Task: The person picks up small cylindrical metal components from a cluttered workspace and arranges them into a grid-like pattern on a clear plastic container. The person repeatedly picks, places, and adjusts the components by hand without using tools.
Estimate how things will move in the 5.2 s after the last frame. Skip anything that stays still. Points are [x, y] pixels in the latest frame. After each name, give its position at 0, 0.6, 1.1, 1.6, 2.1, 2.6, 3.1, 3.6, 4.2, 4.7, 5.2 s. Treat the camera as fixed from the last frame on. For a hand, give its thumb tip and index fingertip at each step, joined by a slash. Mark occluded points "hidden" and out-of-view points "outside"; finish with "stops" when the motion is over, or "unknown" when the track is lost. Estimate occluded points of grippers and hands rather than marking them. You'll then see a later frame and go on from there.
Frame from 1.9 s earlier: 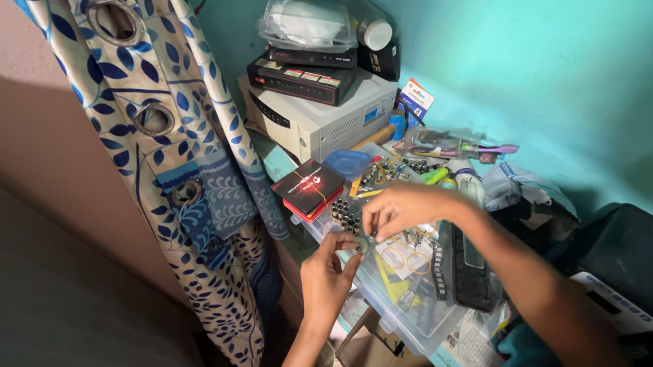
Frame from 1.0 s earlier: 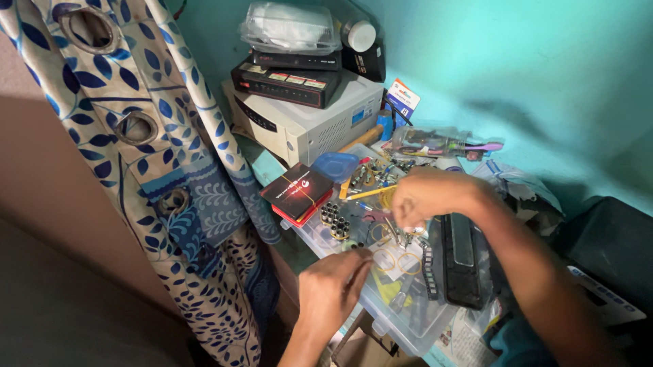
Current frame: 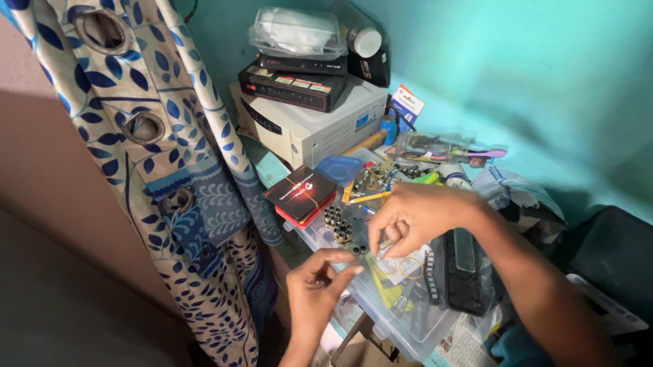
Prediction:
small metal cylindrical connector: hidden hidden hidden hidden hidden [380, 181] [377, 184] [371, 198] [368, 232] [361, 242] [358, 242]
left hand: [358, 268]/[350, 257] [341, 265]/[336, 255] [352, 265]/[340, 239] [359, 263]/[341, 239] [352, 260]/[338, 247] [350, 263]/[338, 253] [351, 265]/[340, 253] [350, 266]/[338, 253] [351, 264]/[342, 249] stops
right hand: [393, 260]/[381, 252] [368, 234]/[360, 225] [375, 246]/[371, 234] [370, 254]/[366, 239] [384, 187]/[382, 181] [384, 176]/[377, 173] [379, 189]/[380, 182] [379, 201]/[371, 198] [376, 238]/[361, 236] [370, 247]/[361, 223] [373, 227]/[366, 212]

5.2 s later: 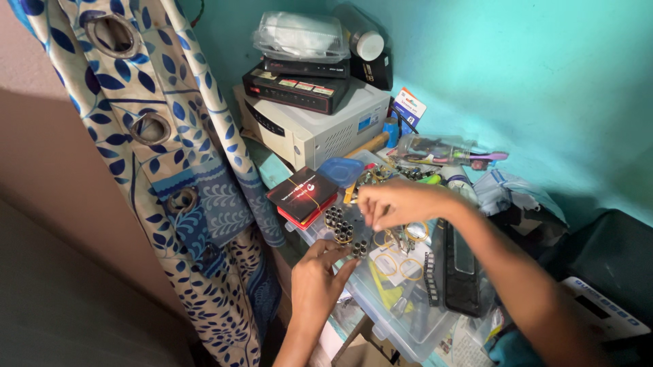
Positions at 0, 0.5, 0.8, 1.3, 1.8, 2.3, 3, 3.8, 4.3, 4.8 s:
small metal cylindrical connector: hidden hidden [395, 182] [417, 199] [415, 187] [398, 195] [357, 247] [359, 259] [363, 253] [362, 252]
left hand: [356, 264]/[350, 248] [345, 259]/[344, 249] [346, 260]/[345, 251] [346, 261]/[345, 251] [346, 261]/[346, 252] [348, 260]/[347, 251] [359, 255]/[341, 255] [357, 271]/[345, 258] [357, 281]/[366, 258] [355, 289]/[365, 267]
right hand: [378, 228]/[371, 214] [400, 176]/[395, 173] [398, 179]/[393, 177] [422, 202]/[421, 194] [416, 196]/[413, 183] [403, 205]/[393, 196] [366, 249]/[357, 243] [378, 237]/[371, 226] stops

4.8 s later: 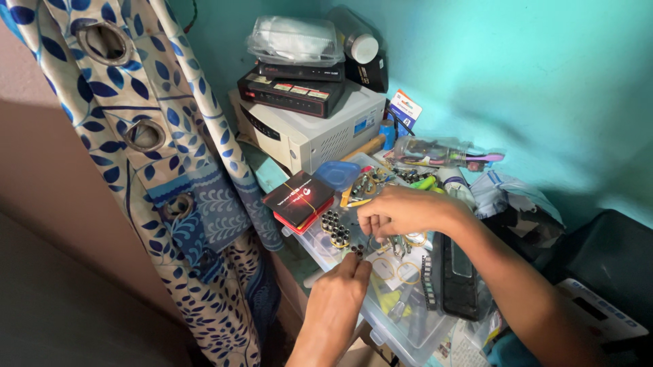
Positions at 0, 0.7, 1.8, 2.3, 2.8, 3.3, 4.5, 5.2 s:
small metal cylindrical connector: hidden hidden hidden hidden hidden [355, 196] [363, 243] [361, 246]
left hand: [352, 293]/[362, 271] [364, 283]/[359, 271] [356, 273]/[346, 250] [358, 273]/[345, 253] [357, 272]/[343, 265] stops
right hand: [377, 239]/[372, 233] [372, 234]/[369, 228] [370, 240]/[366, 231] [380, 223]/[377, 216] [371, 188]/[365, 183] [363, 199]/[356, 192] [372, 243]/[362, 239] [374, 250]/[357, 243]

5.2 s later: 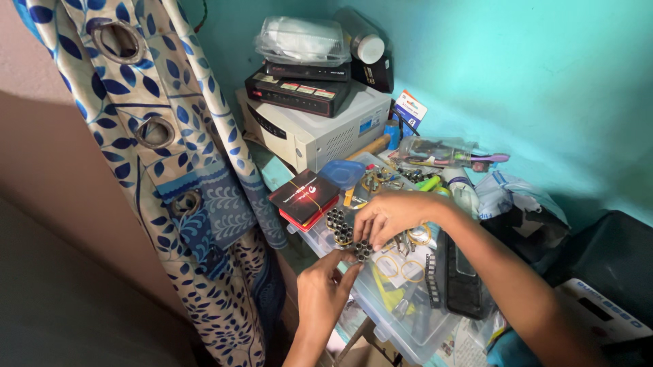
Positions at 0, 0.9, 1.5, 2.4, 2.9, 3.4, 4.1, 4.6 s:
right hand: [378, 248]/[360, 241] [375, 257]/[364, 240] [377, 255]/[362, 240] [391, 198]/[384, 193] [392, 169]/[383, 167] [378, 166]/[377, 160] [419, 174]/[411, 173] [419, 191]/[395, 167]

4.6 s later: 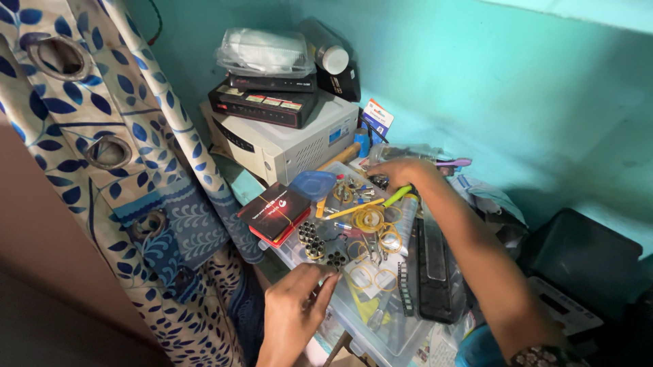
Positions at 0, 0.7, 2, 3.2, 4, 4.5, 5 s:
bunch of metal and red connectors: [380, 181] [382, 182] [372, 230] [373, 232] [372, 237] stops
left hand: [336, 279]/[331, 274] [331, 273]/[325, 267] [327, 284]/[323, 277] [324, 281]/[319, 275] [319, 282]/[315, 277] [321, 282]/[316, 276] [325, 282]/[320, 277]
right hand: [393, 196]/[368, 173] [387, 194]/[373, 180] [388, 234]/[364, 234] [396, 228]/[379, 217] [392, 236]/[383, 220] [394, 231]/[383, 223] [395, 223]/[379, 219]

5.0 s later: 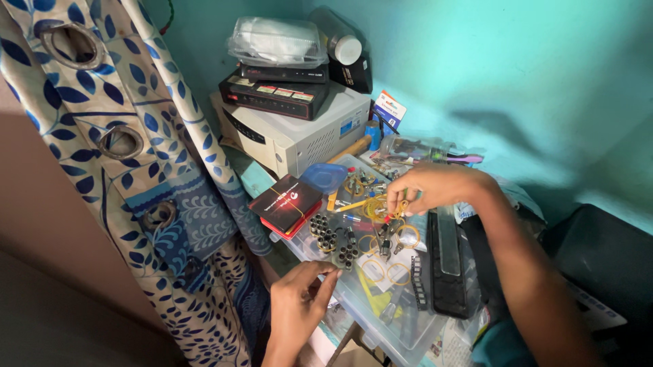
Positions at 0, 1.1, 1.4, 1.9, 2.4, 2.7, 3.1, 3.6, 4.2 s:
small metal cylindrical connector: [399, 210] [385, 198] [376, 214] [359, 237] [364, 243] [371, 249] [355, 256] stops
left hand: [338, 274]/[333, 269] [383, 209]/[374, 198] [369, 223]/[367, 208] [353, 249]/[352, 232] [346, 260]/[332, 253] [337, 274]/[327, 270] [343, 275]/[332, 265] stops
right hand: [410, 216]/[392, 212] [391, 188]/[387, 189] [407, 205]/[403, 209] [377, 230]/[369, 226] [378, 251]/[366, 242] [380, 259]/[372, 243] [365, 265]/[359, 250] [367, 263]/[348, 241] [369, 252]/[356, 234]

